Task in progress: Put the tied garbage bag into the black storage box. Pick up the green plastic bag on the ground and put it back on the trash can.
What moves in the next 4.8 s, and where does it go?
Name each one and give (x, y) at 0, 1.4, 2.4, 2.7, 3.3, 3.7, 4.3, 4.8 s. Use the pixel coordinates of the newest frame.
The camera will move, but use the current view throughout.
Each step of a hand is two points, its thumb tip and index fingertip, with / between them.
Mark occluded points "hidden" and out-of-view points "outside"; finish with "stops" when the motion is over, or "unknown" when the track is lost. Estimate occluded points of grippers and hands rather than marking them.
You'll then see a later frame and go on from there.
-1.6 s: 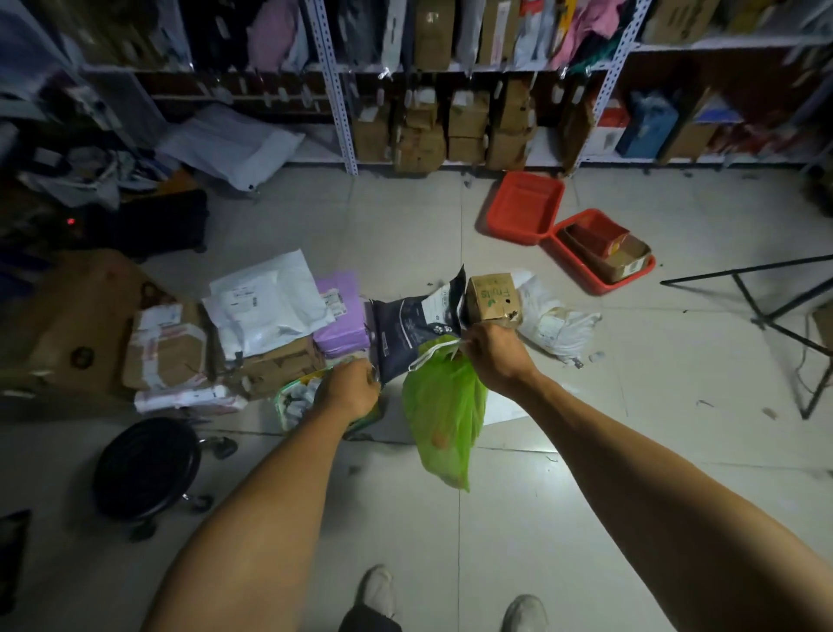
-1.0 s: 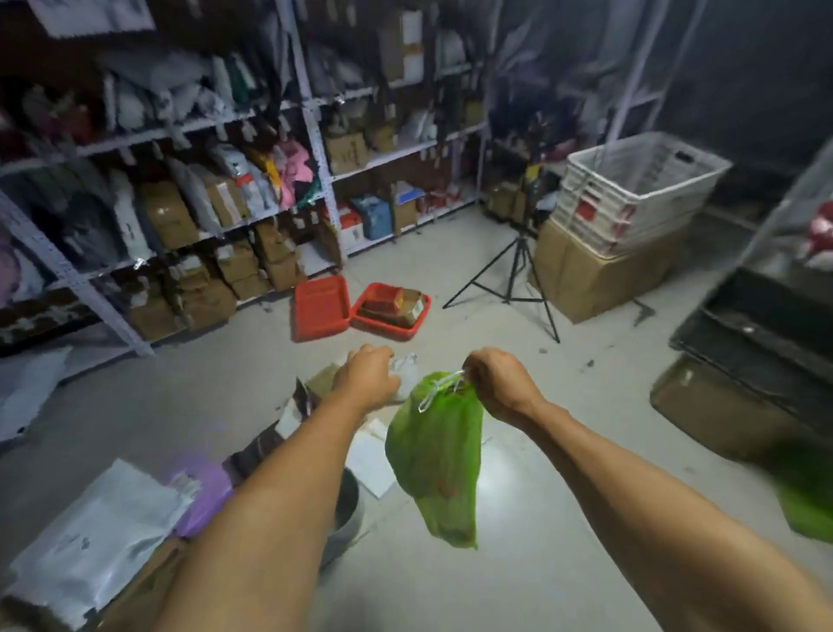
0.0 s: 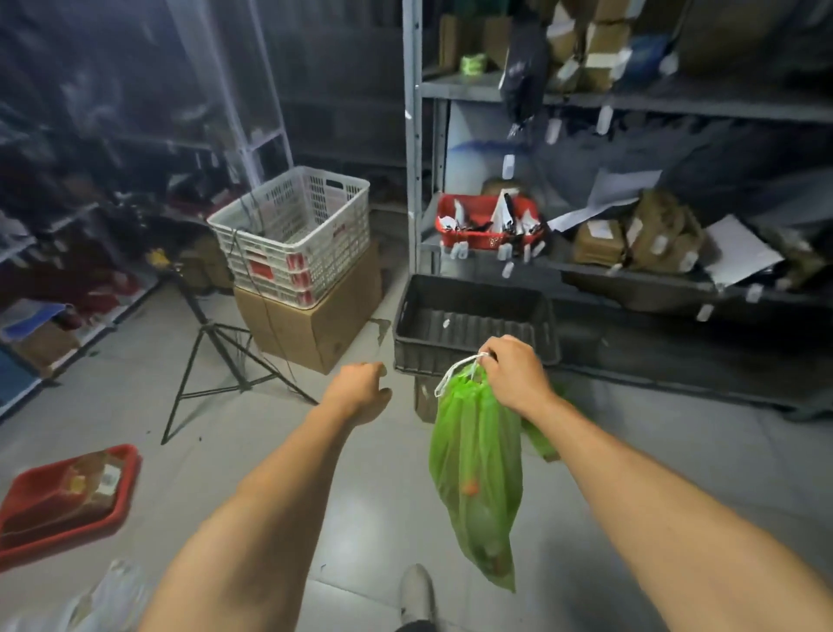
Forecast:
tied full green garbage bag: (476, 469) (445, 312) (436, 341) (440, 334) (473, 329) stops
left hand: (388, 388)/(381, 372) (418, 220)/(417, 223) (402, 237)/(402, 237) (413, 225)/(411, 227) (444, 223)/(452, 217) (483, 231)/(484, 230) (585, 274)/(593, 263) (634, 299)/(630, 295)
right hand: (485, 355)/(482, 361) (455, 217)/(454, 221) (437, 253)/(438, 256) (449, 240)/(448, 243) (478, 235)/(484, 234) (524, 249)/(536, 241) (628, 296)/(647, 284) (674, 318)/(689, 310)

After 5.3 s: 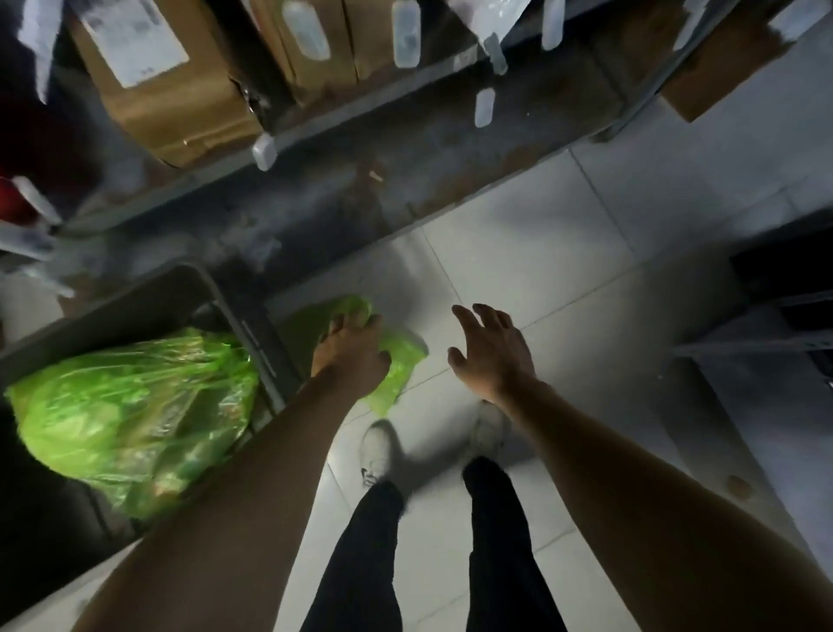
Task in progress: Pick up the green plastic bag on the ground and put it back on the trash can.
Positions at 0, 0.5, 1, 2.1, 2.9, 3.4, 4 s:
empty green plastic bag: (384, 349) (384, 349) (384, 349) (452, 337) (411, 569) outside hidden
left hand: (386, 355)/(379, 316) (395, 363)/(385, 341) (385, 366)/(383, 348) (434, 292)/(431, 287) outside unknown
right hand: (452, 348)/(458, 303) (440, 344)/(437, 317) (427, 359)/(423, 340) (505, 320)/(500, 285) (652, 427)/(607, 267) outside unknown

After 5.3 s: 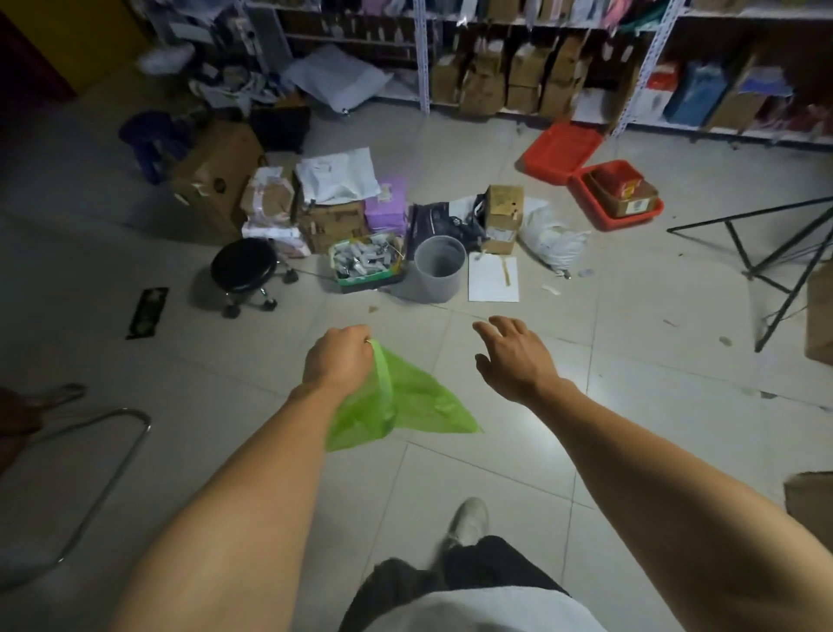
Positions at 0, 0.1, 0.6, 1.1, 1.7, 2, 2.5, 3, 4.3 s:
empty green plastic bag: (394, 401) (390, 381) (378, 284) (398, 220) (430, 186) (428, 194) (424, 217) (420, 222) (419, 227)
left hand: (362, 344)/(365, 344) (359, 322)/(362, 323) (362, 227)/(367, 233) (391, 180)/(394, 187) (422, 162)/(422, 173) (420, 175)/(422, 184) (411, 191)/(416, 194) (403, 200)/(398, 204) (409, 213)/(412, 212)
right hand: (480, 355)/(479, 322) (471, 331)/(469, 301) (445, 247)/(450, 228) (451, 208)/(459, 197) (448, 208)/(459, 199) (434, 209)/(448, 199) (423, 226)/(439, 217) (443, 224)/(444, 228) (430, 227)/(429, 220)

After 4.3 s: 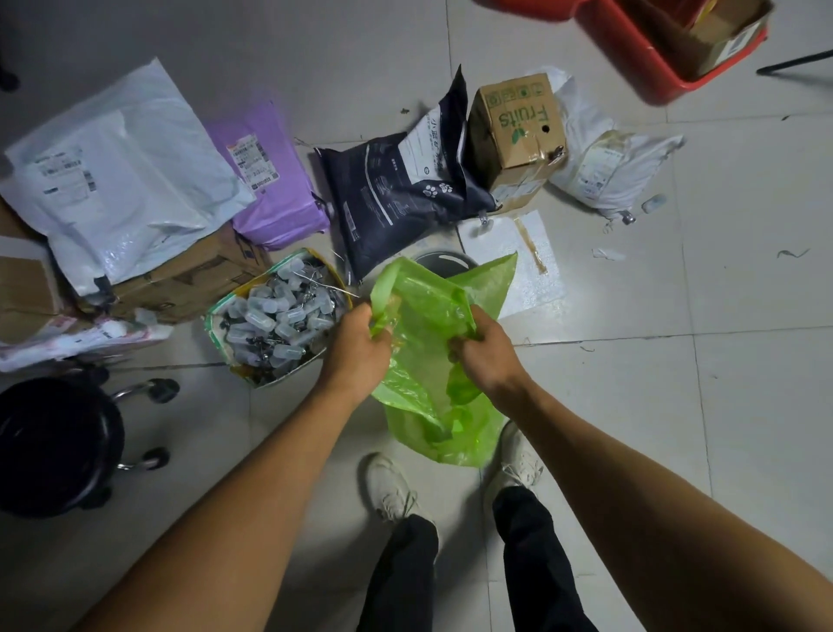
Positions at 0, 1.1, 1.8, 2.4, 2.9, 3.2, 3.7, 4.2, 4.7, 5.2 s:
empty green plastic bag: (432, 358) (435, 318) (433, 342) (442, 326) (458, 328) (457, 329) (455, 306) (435, 264) (422, 265) (423, 263)
left hand: (387, 326)/(392, 314) (374, 286)/(383, 284) (391, 273)/(392, 270) (402, 276)/(392, 260) (404, 310)/(394, 287) (397, 296)/(389, 290) (396, 261)/(392, 266) (376, 232)/(369, 217) (350, 219)/(351, 200) (361, 227)/(362, 216)
right hand: (458, 348)/(444, 322) (454, 301)/(480, 257) (420, 306)/(417, 310) (455, 281)/(460, 275) (473, 270)/(480, 245) (480, 287)/(492, 265) (490, 261)/(488, 266) (476, 222)/(469, 222) (458, 219)/(450, 217) (459, 240)/(454, 239)

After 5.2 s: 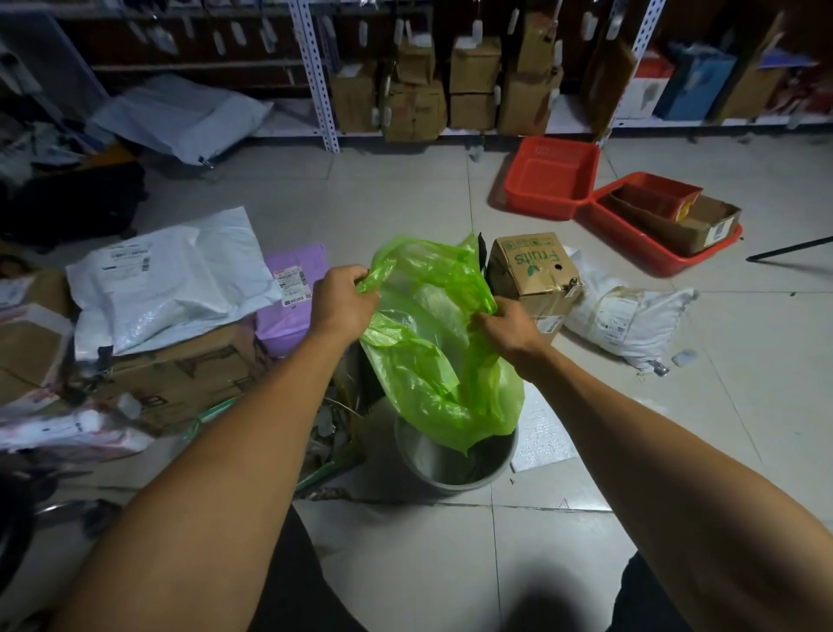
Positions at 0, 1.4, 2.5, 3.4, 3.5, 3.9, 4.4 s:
empty green plastic bag: (436, 341) (461, 427) (441, 432) (456, 426) (453, 427) (453, 437) (451, 435)
left hand: (375, 294)/(378, 285) (405, 381)/(394, 379) (417, 449)/(400, 382) (435, 440)/(419, 396) (428, 451)/(416, 392) (411, 483)/(413, 393) (396, 457)/(395, 384)
right hand: (475, 320)/(470, 322) (499, 394)/(505, 383) (452, 424)/(456, 414) (500, 407)/(500, 393) (502, 406)/(499, 395) (516, 408)/(512, 394) (515, 435)/(501, 402)

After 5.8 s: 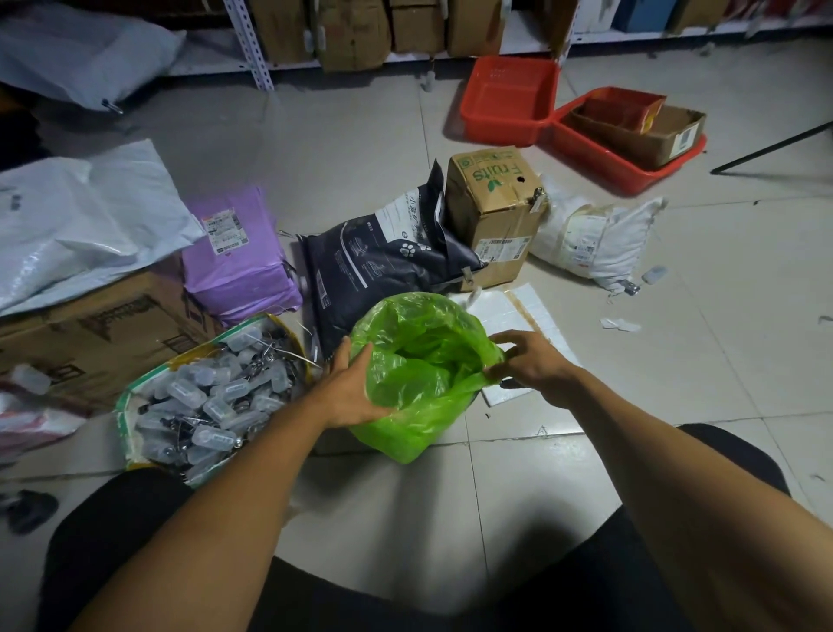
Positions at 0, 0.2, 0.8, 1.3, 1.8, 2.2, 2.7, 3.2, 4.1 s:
empty green plastic bag: (419, 373) (422, 372) (426, 370) (431, 366) (433, 370) (431, 382) (439, 396) (447, 392) (455, 391)
left hand: (395, 415)/(369, 339) (381, 442)/(365, 339) (387, 429)/(359, 341) (394, 432)/(358, 339) (374, 377)/(351, 332) (374, 391)/(361, 342) (371, 403)/(361, 336) (379, 386)/(370, 325) (382, 381)/(380, 324)
right hand: (491, 378)/(488, 347) (509, 376)/(492, 355) (487, 365)/(496, 362) (517, 402)/(499, 361) (500, 353)/(506, 310) (421, 383)/(408, 358) (394, 422)/(405, 369) (406, 400)/(415, 385) (407, 418)/(406, 383)

